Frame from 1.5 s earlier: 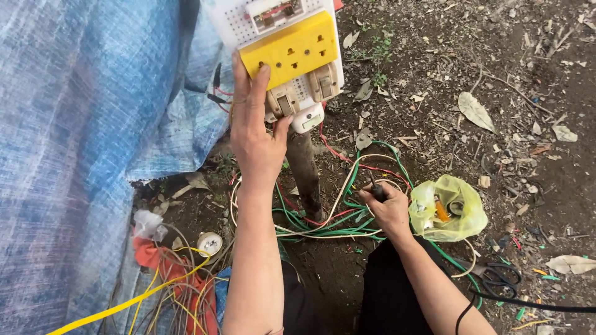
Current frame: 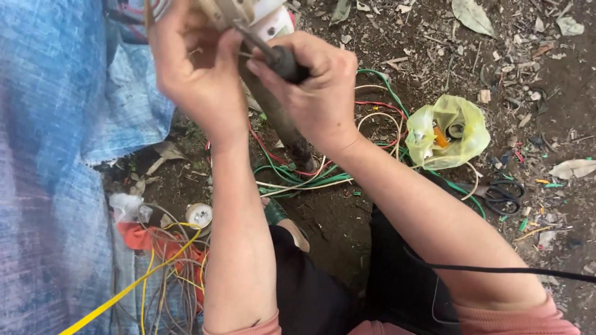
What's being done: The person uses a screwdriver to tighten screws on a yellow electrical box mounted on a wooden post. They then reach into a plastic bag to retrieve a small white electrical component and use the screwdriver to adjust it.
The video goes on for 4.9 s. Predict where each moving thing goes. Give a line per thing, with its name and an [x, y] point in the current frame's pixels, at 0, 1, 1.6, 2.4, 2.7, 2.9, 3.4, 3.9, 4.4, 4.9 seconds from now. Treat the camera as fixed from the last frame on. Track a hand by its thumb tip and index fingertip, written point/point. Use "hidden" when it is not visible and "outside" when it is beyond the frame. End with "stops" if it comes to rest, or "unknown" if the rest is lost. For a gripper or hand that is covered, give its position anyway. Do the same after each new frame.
black-handled screwdriver: [276, 58] [278, 66] [232, 39] [252, 9] [250, 3] [246, 11] [284, 64] [285, 61] [285, 57] [282, 52]
small metal screw: [245, 54] hidden hidden [228, 30] [229, 29] [227, 33] [220, 42] [227, 40] [225, 35] [224, 34]
left hand: [243, 29]/outside [238, 28]/[182, 3] [177, 37]/[164, 10] [249, 34]/[198, 5] [249, 35]/[201, 6] [252, 34]/[207, 7] [253, 31]/[208, 7] [257, 37]/[211, 6] [259, 34]/[210, 5] [263, 34]/[211, 9]
right hand: [255, 67]/[261, 59] [248, 75]/[260, 60] [217, 45]/[223, 40] [246, 37]/[245, 27] [248, 38]/[253, 26] [248, 54]/[250, 33] [300, 78]/[284, 42] [302, 74]/[285, 35] [299, 66]/[284, 28] [303, 62]/[279, 27]

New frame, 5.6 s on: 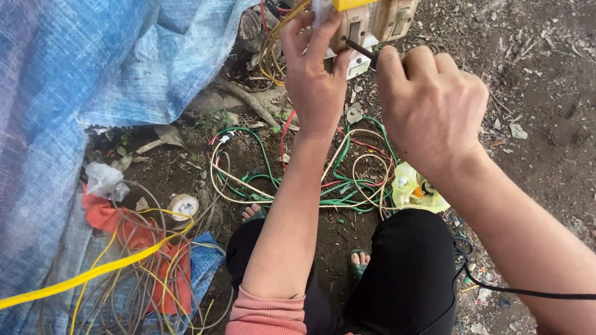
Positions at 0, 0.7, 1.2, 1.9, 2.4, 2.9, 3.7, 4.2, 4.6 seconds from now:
black-handled screwdriver: [374, 59] [377, 63] [378, 64] [378, 65] [377, 61] [367, 57] [375, 63] [361, 56] [379, 61]
right hand: [397, 60]/[402, 65] [396, 63]/[392, 43] [393, 79]/[395, 51] [401, 68]/[399, 51] [406, 65]/[408, 46] [400, 65]/[397, 63] [392, 68]/[418, 77] [392, 76]/[392, 53] [386, 61]/[400, 39]

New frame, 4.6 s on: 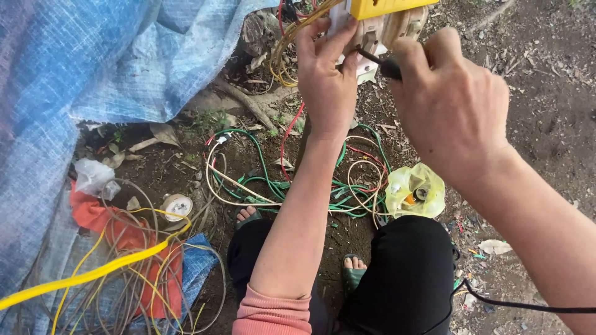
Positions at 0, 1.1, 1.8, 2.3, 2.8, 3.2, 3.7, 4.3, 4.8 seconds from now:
right hand: [395, 68]/[409, 47] [406, 75]/[413, 80] [399, 64]/[417, 68] [413, 70]/[424, 69] [413, 71]/[434, 68] [424, 75]/[423, 80] [401, 79]/[419, 89] [404, 85]/[412, 78] [406, 85]/[416, 75]

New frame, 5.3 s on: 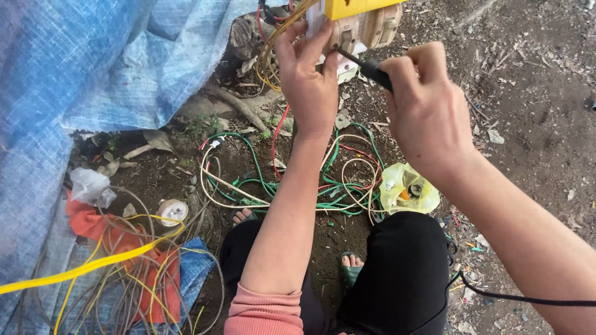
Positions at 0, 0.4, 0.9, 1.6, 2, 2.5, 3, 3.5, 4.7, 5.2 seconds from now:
black-handled screwdriver: [371, 71] [364, 75] [356, 69] [360, 76] [365, 75] [352, 60] [360, 70] [363, 69] [366, 137] [386, 150]
left hand: [334, 54]/[332, 22] [333, 53]/[331, 21] [336, 54]/[332, 20] [333, 54]/[330, 24] [333, 52]/[333, 26] [336, 55]/[333, 22] [332, 55]/[329, 23] [334, 54]/[334, 25] [328, 52]/[325, 46] [334, 52]/[332, 35]
right hand: [391, 82]/[395, 67] [377, 92]/[383, 66] [371, 86]/[378, 79] [367, 90]/[377, 81] [375, 83]/[378, 48] [374, 81]/[368, 47] [380, 82]/[380, 55] [384, 73]/[380, 47] [360, 147]/[365, 123] [370, 146]/[377, 159]

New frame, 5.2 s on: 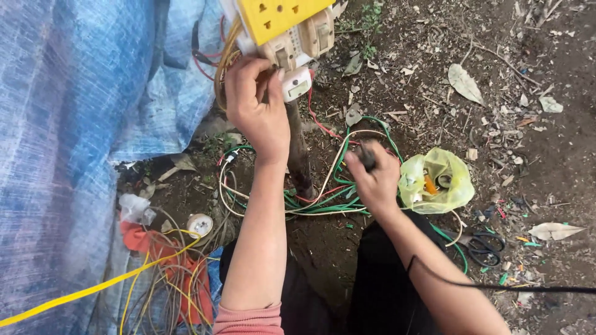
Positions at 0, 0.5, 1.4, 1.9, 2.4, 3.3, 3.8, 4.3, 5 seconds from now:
black-handled screwdriver: [366, 156] [282, 93] [370, 166] [363, 167] [358, 166] [352, 171] [354, 172] [351, 115] [319, 67]
small metal screw: hidden hidden [345, 156] [340, 160] [333, 163] [329, 169] [330, 167] hidden hidden
left hand: [280, 75]/[267, 64] [281, 83]/[270, 66] [289, 81]/[269, 55] [291, 79]/[270, 58] [281, 62]/[262, 57] [292, 71]/[265, 49] [288, 69]/[269, 58] [280, 57]/[273, 56] [276, 56]/[267, 62]
right hand: [348, 154]/[358, 166] [286, 80]/[280, 68] [351, 163]/[353, 161] [346, 167]/[348, 164] [340, 167]/[342, 168] [337, 172]/[340, 172] [338, 173]/[339, 172] [314, 112]/[321, 111] [290, 58]/[316, 85]

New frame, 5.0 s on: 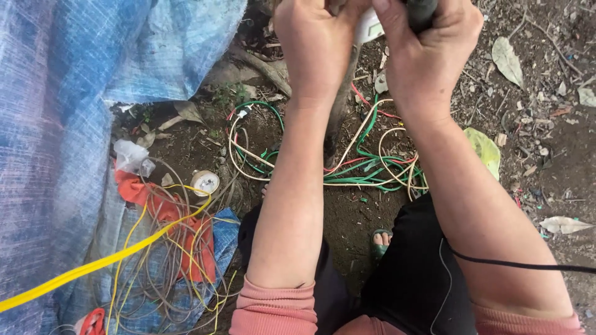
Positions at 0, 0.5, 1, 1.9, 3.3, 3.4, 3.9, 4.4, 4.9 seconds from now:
black-handled screwdriver: [420, 9] [411, 0] outside [414, 28] [405, 12] [398, 15] [390, 24] [390, 23] [397, 11]
left hand: outside outside outside [384, 2]/outside [378, 5]/outside stops
right hand: outside/[409, 34] outside/[404, 25] outside [432, 46]/[431, 2] [430, 8]/[444, 8] [437, 17]/[437, 16] [417, 39]/[421, 29] [411, 29]/[426, 10] [414, 5]/[437, 3]

